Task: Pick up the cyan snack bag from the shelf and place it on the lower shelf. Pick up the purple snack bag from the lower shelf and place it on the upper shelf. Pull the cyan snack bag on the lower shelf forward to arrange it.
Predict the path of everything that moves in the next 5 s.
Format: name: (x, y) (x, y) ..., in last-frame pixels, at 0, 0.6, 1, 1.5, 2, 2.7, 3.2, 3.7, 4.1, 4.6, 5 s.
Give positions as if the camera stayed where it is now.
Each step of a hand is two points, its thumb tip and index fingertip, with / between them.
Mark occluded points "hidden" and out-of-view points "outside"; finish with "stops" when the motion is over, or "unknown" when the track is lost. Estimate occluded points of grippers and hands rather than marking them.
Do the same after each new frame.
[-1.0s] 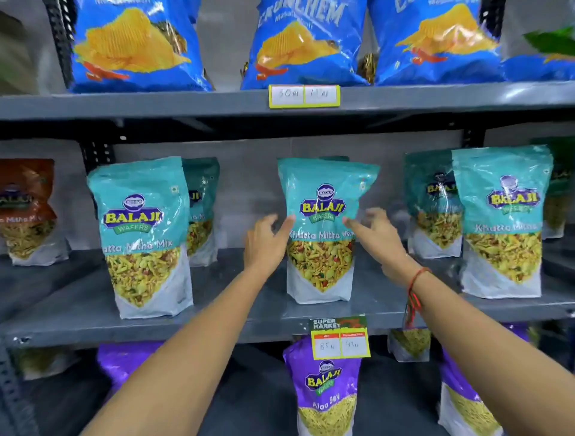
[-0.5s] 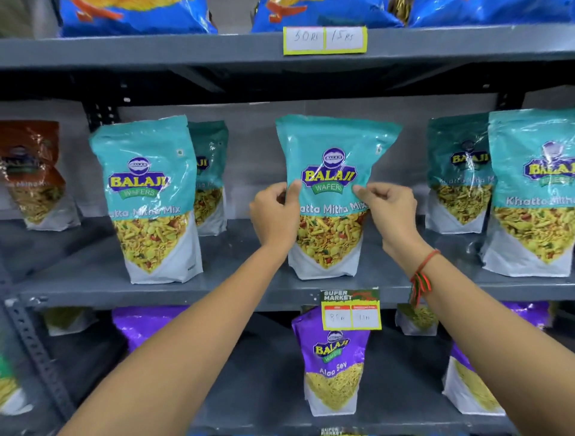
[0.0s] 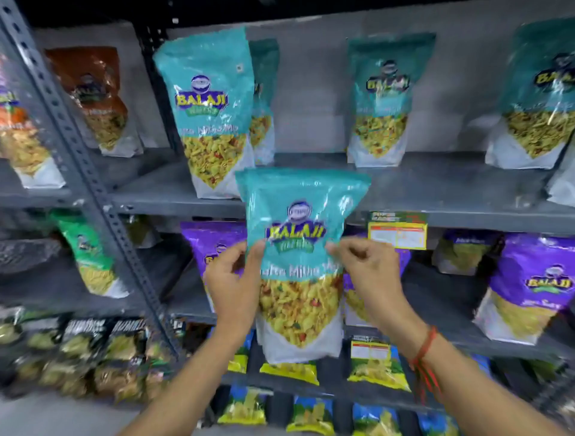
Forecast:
cyan Khatta Mitha Mix snack bag: (300, 265) (290, 276) (290, 270) stops
purple Aloo Sev snack bag: (370, 283) (370, 283) (370, 283) (368, 281) (371, 310) (392, 99) (377, 123) (375, 125) (389, 124) (395, 121) (395, 121)
left hand: (262, 243)/(265, 263) (271, 268)/(271, 278) (281, 272)/(271, 265) (351, 282)/(349, 287) (344, 311)/(342, 323) (356, 95)/(356, 101) (349, 115)/(348, 117) (369, 181)/(350, 156) (387, 180)/(361, 156) (347, 170)/(321, 150) (267, 299)/(261, 289)
right hand: (327, 243)/(335, 264) (309, 269)/(307, 272) (316, 279)/(320, 274) (391, 277)/(391, 277) (405, 306)/(411, 324) (444, 92)/(438, 109) (421, 112)/(417, 122) (388, 185)/(396, 162) (402, 188)/(407, 164) (397, 163)/(426, 135) (313, 289)/(319, 272)

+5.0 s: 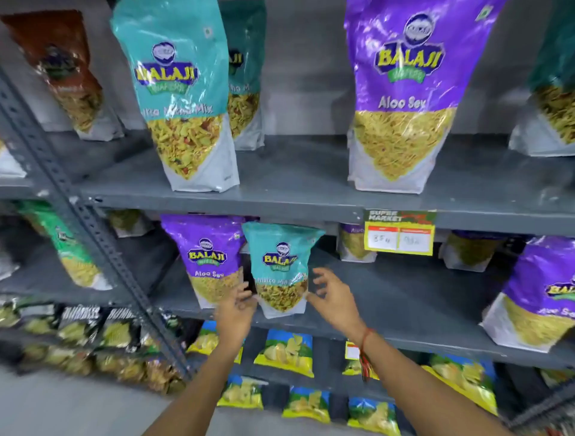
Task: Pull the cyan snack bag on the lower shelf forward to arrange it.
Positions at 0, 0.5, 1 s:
cyan Khatta Mitha Mix snack bag: (281, 270) (289, 272) (362, 275)
left hand: (254, 300)/(248, 288) (287, 299)/(269, 285) (351, 302)/(336, 284)
right hand: (303, 291)/(312, 271) (307, 304)/(311, 287) (373, 308)/(379, 291)

